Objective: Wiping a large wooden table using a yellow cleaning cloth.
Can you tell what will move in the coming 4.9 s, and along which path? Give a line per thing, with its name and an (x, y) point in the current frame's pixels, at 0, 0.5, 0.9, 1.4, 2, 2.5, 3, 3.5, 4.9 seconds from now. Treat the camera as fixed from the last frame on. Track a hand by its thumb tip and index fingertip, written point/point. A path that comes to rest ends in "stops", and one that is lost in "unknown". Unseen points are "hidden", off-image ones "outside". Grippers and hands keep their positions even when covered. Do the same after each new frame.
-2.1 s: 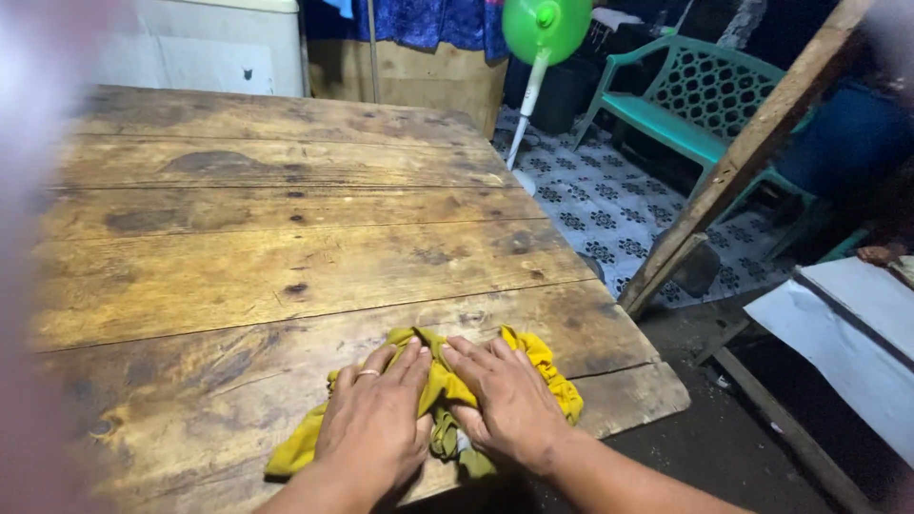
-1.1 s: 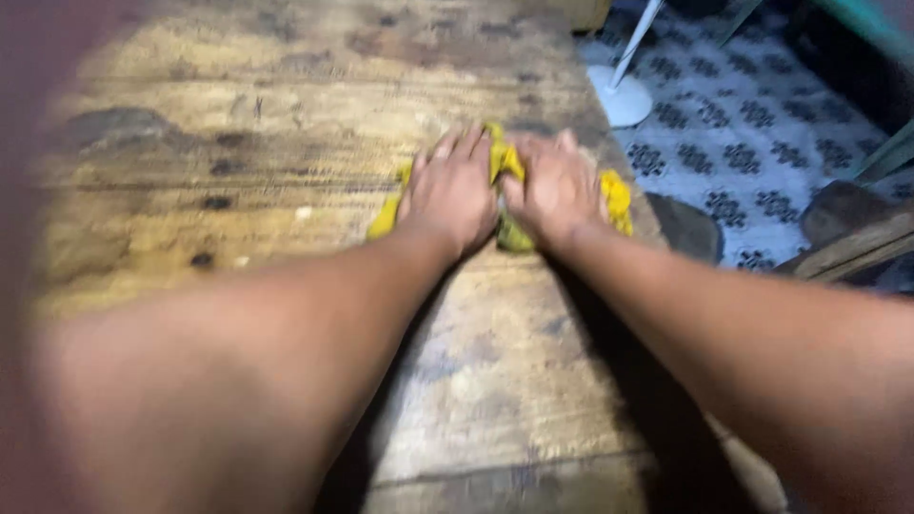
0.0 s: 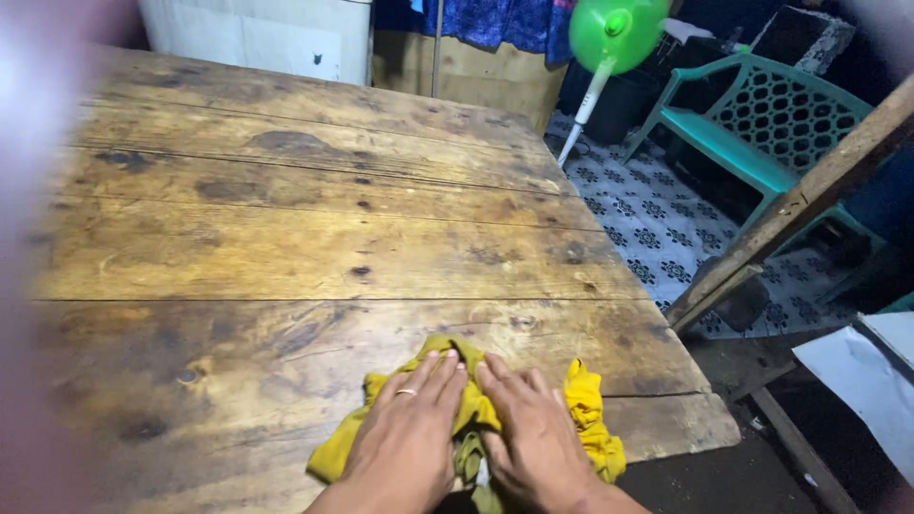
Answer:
yellow cleaning cloth: (471, 417) (419, 254) (412, 175) (411, 235) (317, 455) (320, 263) (316, 176) (347, 323) (430, 206)
left hand: (441, 432)/(459, 366) (409, 255)/(405, 212) (405, 180)/(396, 144) (393, 244)/(398, 202) (284, 479)/(290, 383) (314, 265)/(299, 220) (310, 180)/(298, 146) (330, 335)/(330, 280) (427, 209)/(413, 175)
right hand: (491, 434)/(481, 359) (427, 257)/(419, 216) (412, 168)/(411, 147) (422, 239)/(416, 199) (335, 453)/(309, 377) (326, 260)/(317, 218) (315, 172)/(309, 148) (366, 327)/(350, 281) (431, 200)/(430, 179)

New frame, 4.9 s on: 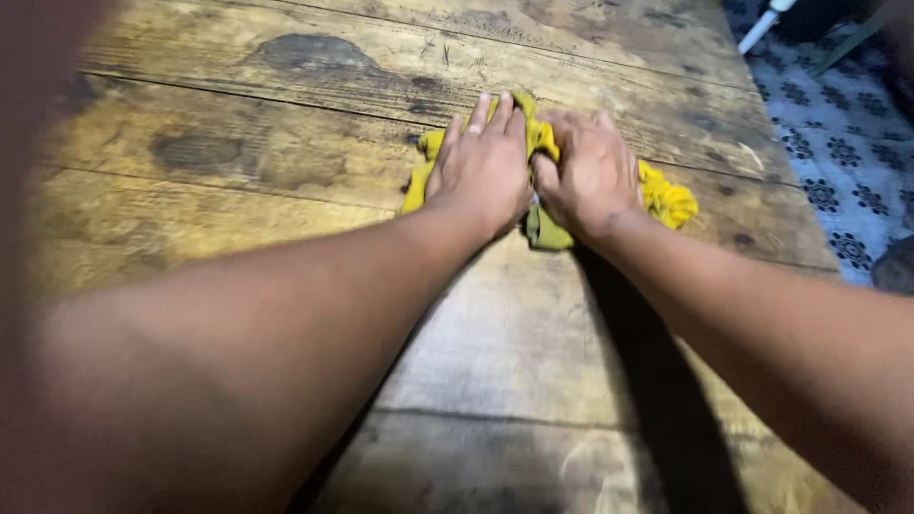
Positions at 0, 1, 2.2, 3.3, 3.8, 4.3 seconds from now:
yellow cleaning cloth: (534, 168) outside (659, 188) outside outside (735, 254)
left hand: (529, 173)/(513, 108) outside (646, 181)/(639, 132) outside outside (719, 249)/(712, 192)
right hand: (539, 160)/(542, 118) outside (666, 183)/(672, 145) outside outside (746, 251)/(747, 208)

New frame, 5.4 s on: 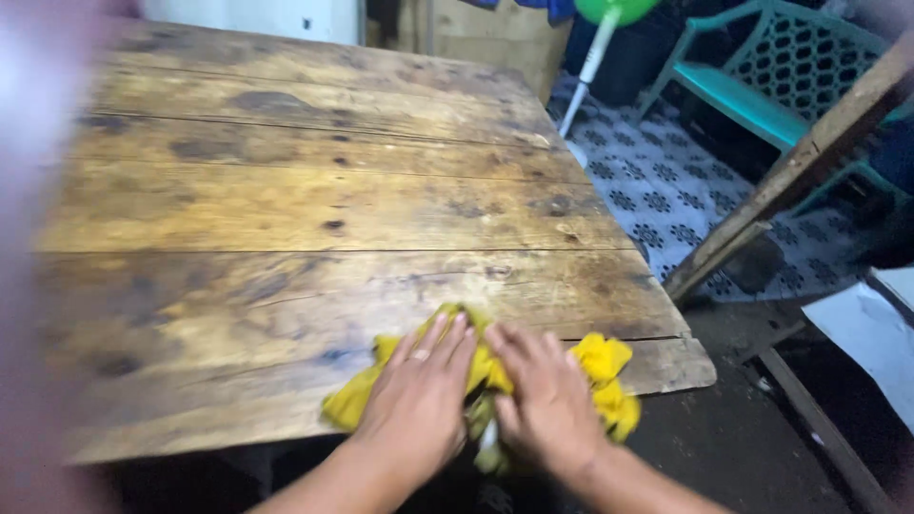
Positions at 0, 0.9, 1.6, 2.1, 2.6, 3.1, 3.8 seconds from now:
yellow cleaning cloth: (481, 383) (353, 159) (339, 154) (217, 420) (201, 281) (207, 121) (128, 243)
left hand: (450, 394)/(467, 329) (343, 159)/(334, 126) (322, 170)/(322, 126) (188, 439)/(192, 355) (184, 277)/(149, 227) (197, 113)/(174, 80) (105, 260)/(95, 197)
right hand: (502, 401)/(486, 323) (352, 150)/(350, 128) (348, 159)/(337, 128) (227, 432)/(203, 360) (197, 267)/(189, 229) (199, 109)/(202, 91) (135, 241)/(112, 196)

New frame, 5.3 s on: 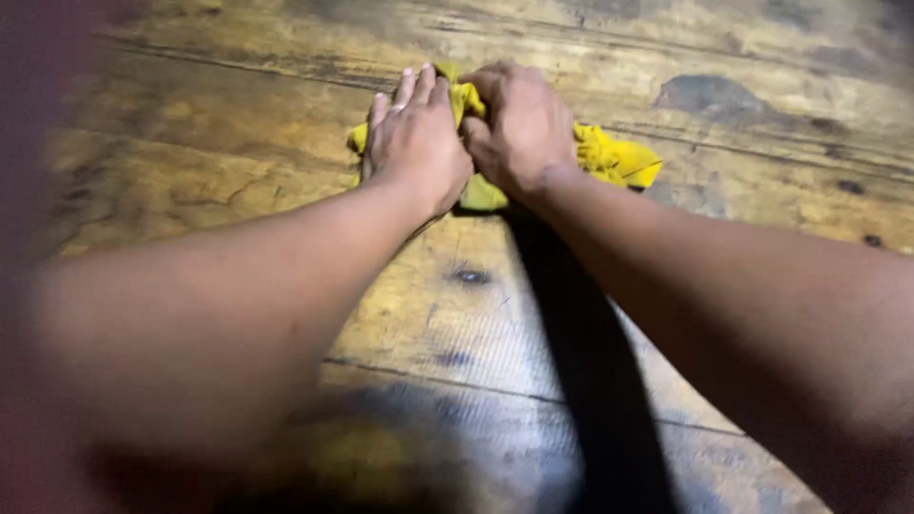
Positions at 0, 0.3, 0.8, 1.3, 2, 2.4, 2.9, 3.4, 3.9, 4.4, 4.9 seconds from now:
yellow cleaning cloth: (468, 137) (455, 187) outside outside (337, 97) (340, 75) (121, 283) outside outside (134, 77) outside
left hand: (461, 137)/(436, 72) (428, 212)/(423, 126) outside outside/(239, 494) (315, 104)/(309, 35) (323, 98)/(319, 40) (93, 284)/(118, 206) outside outside (123, 83)/(134, 23) outside
right hand: (473, 126)/(470, 90) (465, 177)/(464, 144) outside outside (332, 79)/(338, 42) (332, 72)/(345, 51) (121, 297)/(115, 218) outside outside (119, 61)/(113, 15) outside

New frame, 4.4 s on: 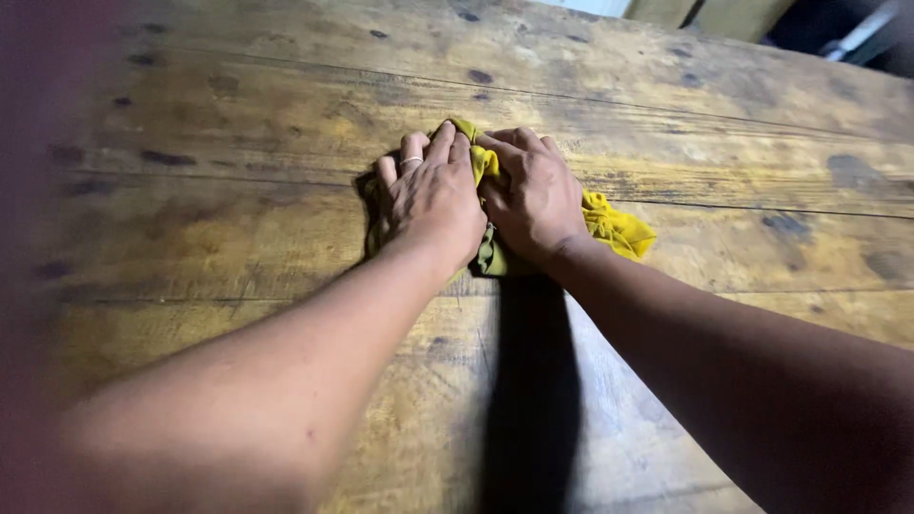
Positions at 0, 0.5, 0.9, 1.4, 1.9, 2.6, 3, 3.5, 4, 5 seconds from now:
yellow cleaning cloth: (484, 193) (487, 483) outside outside (251, 200) outside outside outside (373, 387) outside
left hand: (462, 198)/(458, 134) (433, 509)/(456, 407) outside outside (221, 211)/(209, 133) outside outside outside (341, 386)/(338, 289) outside/(439, 502)
right hand: (490, 182)/(479, 136) outside/(499, 435) outside outside (250, 210)/(230, 131) outside outside outside (382, 402)/(375, 316) outside

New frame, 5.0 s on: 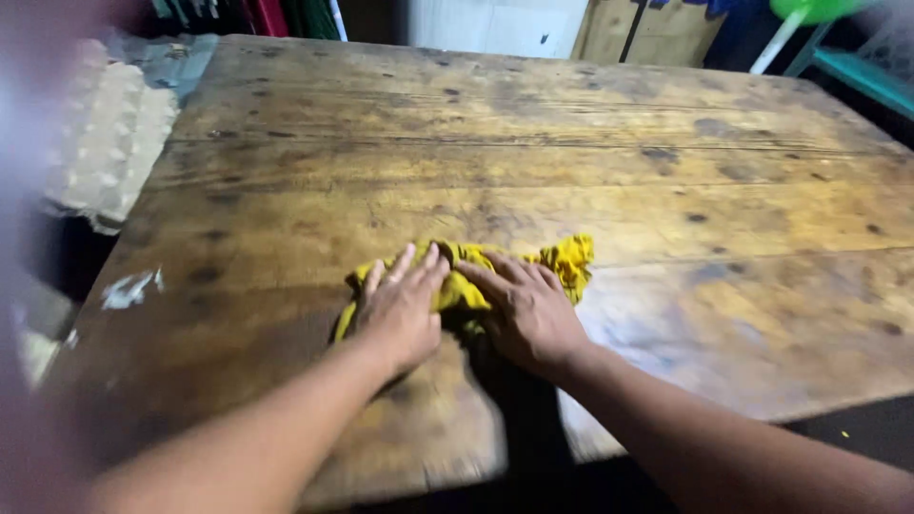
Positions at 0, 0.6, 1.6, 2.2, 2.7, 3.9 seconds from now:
yellow cleaning cloth: (460, 290) (537, 393) (526, 137) (587, 243) (714, 367) (617, 138)
left hand: (432, 321)/(443, 259) (508, 413)/(511, 332) (515, 134)/(511, 107) (565, 262)/(570, 207) (719, 342)/(663, 320) (622, 129)/(604, 110)
right hand: (482, 315)/(462, 256) (569, 429)/(541, 351) (530, 145)/(534, 113) (611, 267)/(591, 215) (758, 376)/(715, 338) (623, 140)/(618, 113)

